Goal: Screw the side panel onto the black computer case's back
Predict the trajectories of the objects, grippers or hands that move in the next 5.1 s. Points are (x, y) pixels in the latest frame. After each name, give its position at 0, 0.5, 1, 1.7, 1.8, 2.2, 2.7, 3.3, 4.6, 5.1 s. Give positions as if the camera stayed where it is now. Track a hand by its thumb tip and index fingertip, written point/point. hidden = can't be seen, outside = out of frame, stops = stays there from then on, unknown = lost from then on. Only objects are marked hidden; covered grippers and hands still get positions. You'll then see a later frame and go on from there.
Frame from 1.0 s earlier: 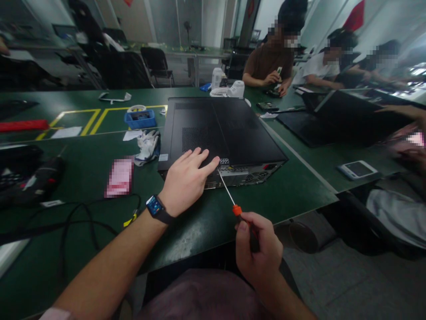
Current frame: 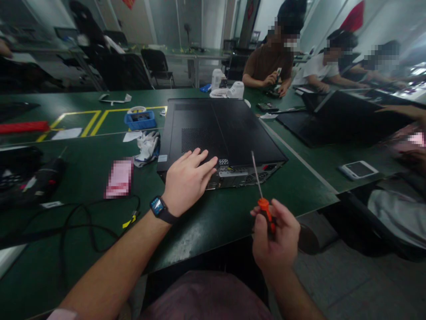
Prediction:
orange and black screwdriver: (263, 204) (289, 163) (288, 161) (269, 147) (267, 151) (234, 154) (222, 182) (223, 193) (222, 189) (220, 188)
black computer case: (220, 140) (219, 141) (219, 140) (207, 132) stops
left hand: (213, 170)/(217, 160) (214, 170)/(214, 157) (213, 169)/(214, 156) (204, 156)/(204, 145) (204, 156)/(204, 145) (203, 156)/(204, 146) (203, 156)/(204, 146) (202, 156)/(204, 145) (201, 156)/(204, 146) (204, 158)/(204, 143)
right hand: (258, 217)/(271, 200) (282, 156)/(276, 165) (280, 155)/(274, 165) (263, 142)/(262, 148) (260, 150)/(265, 148) (229, 170)/(232, 163) (218, 193)/(219, 188) (221, 208)/(222, 201) (222, 200)/(219, 196) (221, 197)/(217, 190)

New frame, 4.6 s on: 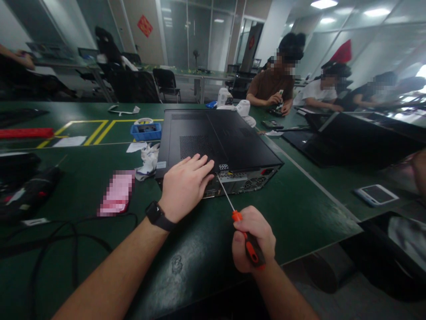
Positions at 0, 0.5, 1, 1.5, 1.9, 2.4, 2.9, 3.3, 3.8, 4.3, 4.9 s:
orange and black screwdriver: (237, 217) (236, 216) (234, 218) (232, 219) (233, 219) (228, 219) (226, 219) (225, 220) (222, 223) stops
left hand: (210, 174)/(214, 163) (216, 177)/(217, 161) (237, 207)/(239, 210) (232, 204)/(232, 213) (234, 221)/(242, 214) (228, 222)/(234, 219) (225, 222)/(232, 219) (226, 223)/(231, 220) (223, 226)/(228, 223) (222, 221)/(227, 225) (225, 227)/(227, 226)
right hand: (237, 231)/(236, 227) (236, 227)/(233, 220) (230, 227)/(236, 212) (278, 159)/(278, 149) (240, 137)/(252, 133) (238, 141)/(256, 139) (243, 138)/(259, 137) (243, 140)/(260, 140) (217, 143)/(230, 140) (215, 143)/(228, 141) (216, 146)/(226, 144)

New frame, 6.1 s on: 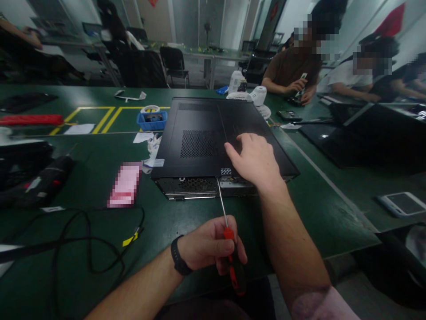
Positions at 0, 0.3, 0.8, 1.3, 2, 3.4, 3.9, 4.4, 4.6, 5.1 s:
left hand: (229, 244)/(234, 239) (232, 245)/(242, 242) (233, 244)/(242, 242) (230, 241)/(239, 241) (232, 245)/(240, 241) (233, 247)/(238, 241) (233, 245)/(240, 240) (231, 244)/(237, 240) (232, 247)/(239, 241) (229, 246)/(231, 240)

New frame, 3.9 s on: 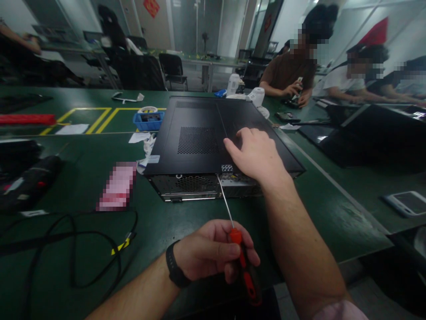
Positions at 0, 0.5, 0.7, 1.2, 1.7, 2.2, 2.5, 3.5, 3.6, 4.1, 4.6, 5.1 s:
left hand: (237, 249)/(245, 244) (235, 249)/(241, 244) (236, 252)/(244, 245) (233, 251)/(235, 244) (233, 246)/(237, 243) (240, 244)/(238, 240) (172, 230)/(164, 226) (133, 193)/(121, 176) (132, 189)/(120, 170) (191, 186)/(196, 163) (240, 227)/(229, 240) (235, 258)/(238, 251)
right hand: (226, 140)/(237, 138) (226, 140)/(237, 139) (226, 140)/(238, 138) (227, 140)/(237, 138) (278, 237)/(272, 186) (239, 264)/(235, 255) (242, 266)/(235, 257) (245, 265)/(240, 254) (247, 265)/(241, 254) (249, 264)/(251, 256) (248, 266)/(246, 250) (242, 310)/(245, 253)

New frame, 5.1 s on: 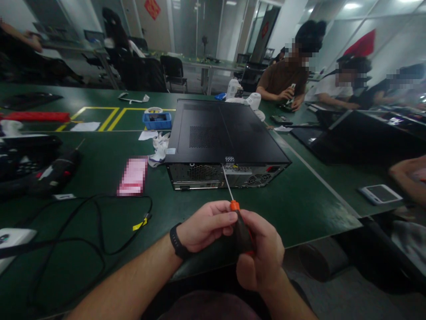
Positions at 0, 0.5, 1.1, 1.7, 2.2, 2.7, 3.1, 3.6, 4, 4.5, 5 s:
left hand: (238, 217)/(239, 218) (232, 216)/(233, 218) (230, 215)/(233, 220) (230, 218)/(233, 221) (232, 223)/(238, 221) (231, 219)/(242, 224) (231, 223)/(235, 222) (231, 225)/(237, 224) (233, 223)/(242, 225) (232, 221)/(244, 226) (232, 224)/(240, 227)
right hand: (243, 243)/(245, 211) (263, 123)/(260, 129) (238, 130)/(242, 136) (237, 132)/(241, 137) stops

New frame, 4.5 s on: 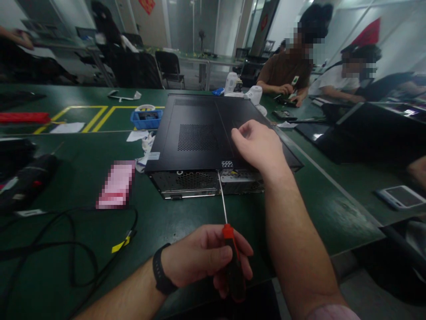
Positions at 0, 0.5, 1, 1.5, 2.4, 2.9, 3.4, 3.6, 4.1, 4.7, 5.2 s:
left hand: (230, 250)/(246, 254) (230, 254)/(240, 255) (227, 255)/(237, 255) (230, 264)/(238, 258) (230, 265)/(237, 255) (230, 264)/(240, 260) (232, 263)/(246, 260) (232, 263)/(239, 259) (234, 273)/(246, 263) (234, 272)/(250, 263) (233, 270)/(240, 262)

